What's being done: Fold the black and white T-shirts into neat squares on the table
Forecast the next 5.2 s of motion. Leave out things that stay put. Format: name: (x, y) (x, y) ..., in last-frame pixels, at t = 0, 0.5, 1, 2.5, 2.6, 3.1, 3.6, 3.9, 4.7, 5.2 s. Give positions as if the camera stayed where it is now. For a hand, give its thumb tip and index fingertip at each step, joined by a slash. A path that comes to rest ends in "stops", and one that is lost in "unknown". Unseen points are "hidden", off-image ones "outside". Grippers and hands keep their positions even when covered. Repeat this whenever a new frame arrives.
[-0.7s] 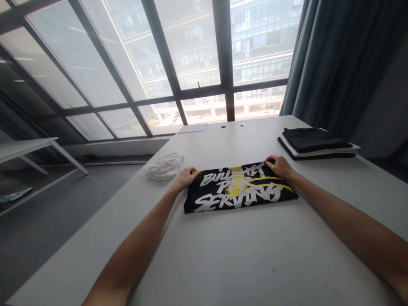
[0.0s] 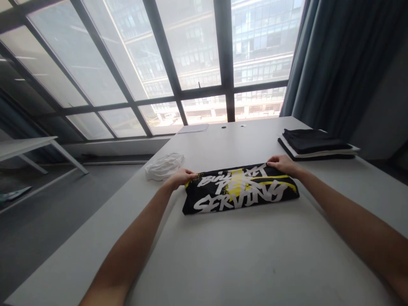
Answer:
left hand: (200, 175)/(197, 178) (200, 173)/(198, 175) (198, 174)/(198, 175) (231, 190)/(229, 179) (231, 190)/(229, 178) (229, 186)/(228, 177) (192, 197)/(186, 203) (189, 202)/(183, 208) (191, 193)/(184, 200) (188, 194)/(186, 199)
right hand: (267, 162)/(267, 164) (266, 161)/(265, 162) (264, 161)/(264, 161) (258, 169)/(259, 160) (251, 173)/(250, 162) (259, 170)/(260, 165) stops

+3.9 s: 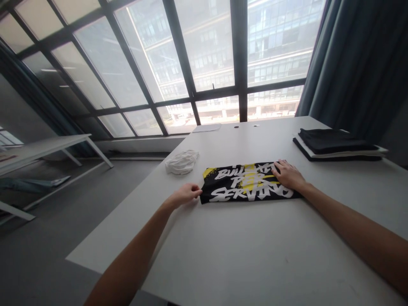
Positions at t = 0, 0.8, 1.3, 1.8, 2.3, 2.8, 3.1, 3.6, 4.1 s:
left hand: (205, 193)/(199, 197) (206, 185)/(200, 190) (204, 186)/(202, 190) (204, 181)/(203, 185) (207, 188)/(200, 195) (202, 201)/(197, 203) (203, 188)/(201, 189) (224, 183)/(222, 173) (247, 174)/(247, 167)
right hand: (273, 169)/(274, 164) (272, 169)/(273, 164) (273, 169)/(273, 164) (272, 169)/(274, 164) (272, 169)/(273, 164) (272, 169)/(274, 164) (272, 169)/(273, 164) (269, 165)/(269, 159) (248, 174)/(245, 167)

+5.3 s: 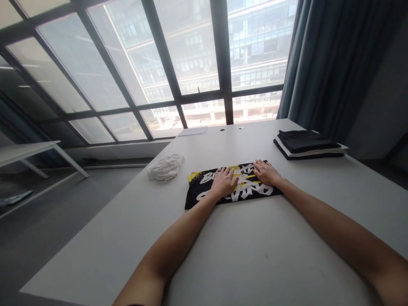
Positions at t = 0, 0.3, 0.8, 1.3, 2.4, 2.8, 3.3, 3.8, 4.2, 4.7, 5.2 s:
black printed T-shirt: (233, 183) (233, 183) (233, 183) (234, 183) (222, 186) (224, 183) (217, 177) (211, 180) (209, 187) (209, 182) (210, 186)
right hand: (254, 170)/(252, 163) (266, 158)/(265, 156) (271, 166)/(275, 166) (268, 170)/(274, 169) (232, 171)/(230, 164) (256, 162)/(252, 161) (231, 193)/(236, 166) (233, 195)/(228, 175) (233, 200)/(222, 183) (236, 199)/(225, 182) (230, 200)/(222, 187)

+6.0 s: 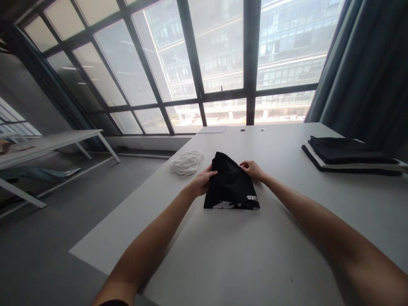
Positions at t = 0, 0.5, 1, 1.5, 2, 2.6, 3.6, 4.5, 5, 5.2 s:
left hand: (219, 175)/(220, 164) (216, 182)/(219, 175) (216, 191)/(216, 178) (223, 183)/(223, 175) (229, 192)/(228, 180) (226, 177)/(224, 170) (240, 188)/(240, 178) (211, 170)/(210, 171) (209, 170)/(207, 165) (215, 170)/(217, 163)
right hand: (242, 169)/(239, 167) (245, 169)/(242, 167) (246, 167)/(243, 166) (238, 174)/(234, 171) (236, 182)/(235, 175) (240, 175)/(239, 169) (244, 180)/(239, 172) stops

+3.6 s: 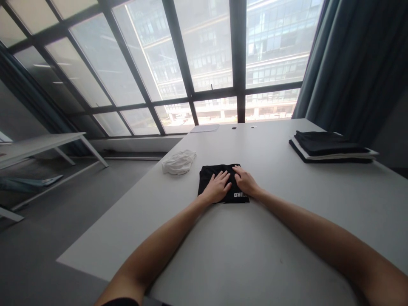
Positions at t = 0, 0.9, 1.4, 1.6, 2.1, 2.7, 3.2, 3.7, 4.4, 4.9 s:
left hand: (232, 184)/(232, 174) (204, 168)/(203, 169) (202, 168)/(200, 163) (207, 167)/(209, 160) (216, 172)/(212, 166) (227, 177)/(226, 169) (235, 182)/(235, 173) (247, 195)/(245, 180) (250, 201)/(253, 196) (252, 199)/(250, 202)
right hand: (236, 175)/(232, 168) (235, 177)/(233, 170) (235, 177)/(233, 171) (235, 178)/(233, 171) (235, 177)/(234, 169) (233, 174)/(231, 167) (238, 170)/(233, 165) (244, 168)/(237, 163) (265, 162)/(262, 158) (312, 162)/(311, 160)

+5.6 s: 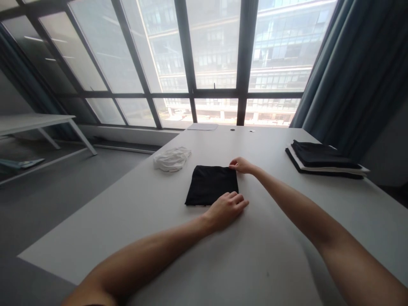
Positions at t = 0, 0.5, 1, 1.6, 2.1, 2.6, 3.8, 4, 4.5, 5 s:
black printed T-shirt: (213, 184) (216, 181) (256, 185) (257, 185) (260, 188) (258, 189) (268, 197) (270, 198) stops
left hand: (240, 207)/(245, 204) (235, 209)/(236, 211) (225, 189)/(234, 192) (250, 214)/(257, 200) (233, 189)/(238, 184) (227, 184)/(225, 186) (237, 180)/(233, 180) (237, 178)/(235, 180) (244, 175)/(244, 178) (248, 183)/(246, 175)
right hand: (231, 166)/(230, 166) (241, 174)/(242, 172) (276, 198)/(278, 200) (261, 170)/(264, 169) (267, 174)/(268, 173) (270, 178)/(270, 177) (285, 192)/(282, 191) (288, 197)/(284, 194) (288, 197)/(284, 196) (288, 196)/(288, 197)

